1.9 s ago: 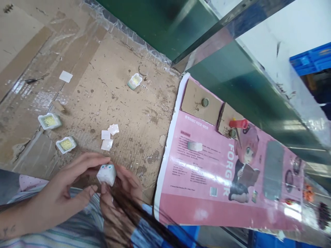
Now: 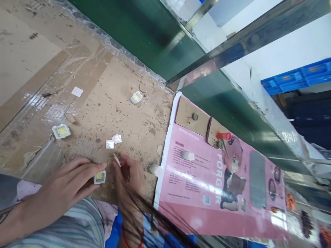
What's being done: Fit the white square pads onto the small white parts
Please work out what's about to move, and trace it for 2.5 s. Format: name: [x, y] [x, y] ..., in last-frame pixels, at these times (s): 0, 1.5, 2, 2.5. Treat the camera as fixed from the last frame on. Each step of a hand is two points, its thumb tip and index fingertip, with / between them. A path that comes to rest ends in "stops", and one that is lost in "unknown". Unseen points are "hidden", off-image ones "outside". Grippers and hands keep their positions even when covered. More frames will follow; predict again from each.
white square pad: [117, 160] [100, 199] [102, 189] [103, 182]
left hand: [93, 177]/[106, 164] [92, 204]/[99, 192] unknown
right hand: [118, 160]/[118, 155] [101, 202]/[92, 198] unknown

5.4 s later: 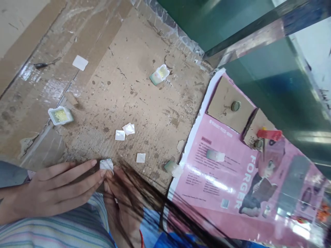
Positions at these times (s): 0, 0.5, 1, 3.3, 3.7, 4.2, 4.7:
right hand: [109, 187]/[101, 174] [112, 161]/[108, 164] [114, 164]/[107, 164] [108, 165]/[104, 164] [111, 166]/[104, 161] [106, 173]/[104, 162] [107, 165]/[105, 164]

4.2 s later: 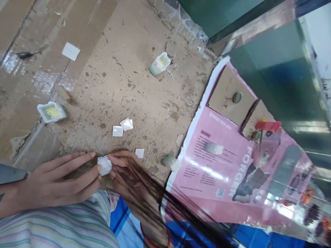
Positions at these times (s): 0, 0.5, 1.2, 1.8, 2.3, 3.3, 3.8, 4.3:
small white part: [104, 165] [102, 166] [103, 166] [97, 171] [140, 165] [170, 153] stops
small white part: [52, 112] [52, 112] [52, 112] [52, 112] [48, 116] [103, 170] stops
white square pad: [104, 165] [102, 166] [103, 166] [96, 172] [140, 164] [173, 154] stops
white square pad: [140, 153] [140, 153] [140, 153] [140, 153] [132, 164] [115, 192] [101, 204] [105, 178]
left hand: [89, 184]/[99, 182] [87, 182]/[99, 180] [80, 176]/[100, 180] [85, 181]/[86, 171] [54, 130]/[52, 102] [97, 206]/[106, 189] [91, 215]/[102, 208] [89, 190]/[98, 176]
right hand: [104, 171]/[102, 160] [105, 163]/[103, 162] [109, 161]/[105, 159] [108, 176]/[102, 167] [130, 161]/[134, 151] [114, 197]/[102, 184] [106, 211]/[102, 201] [106, 198]/[107, 193]

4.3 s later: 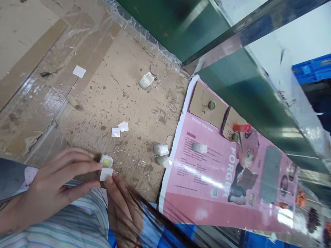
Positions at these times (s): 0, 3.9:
white square pad: [106, 174] [107, 161]
left hand: [94, 179]/[101, 168] [76, 168]/[102, 173]
right hand: [108, 193]/[110, 181] [109, 175]/[104, 167]

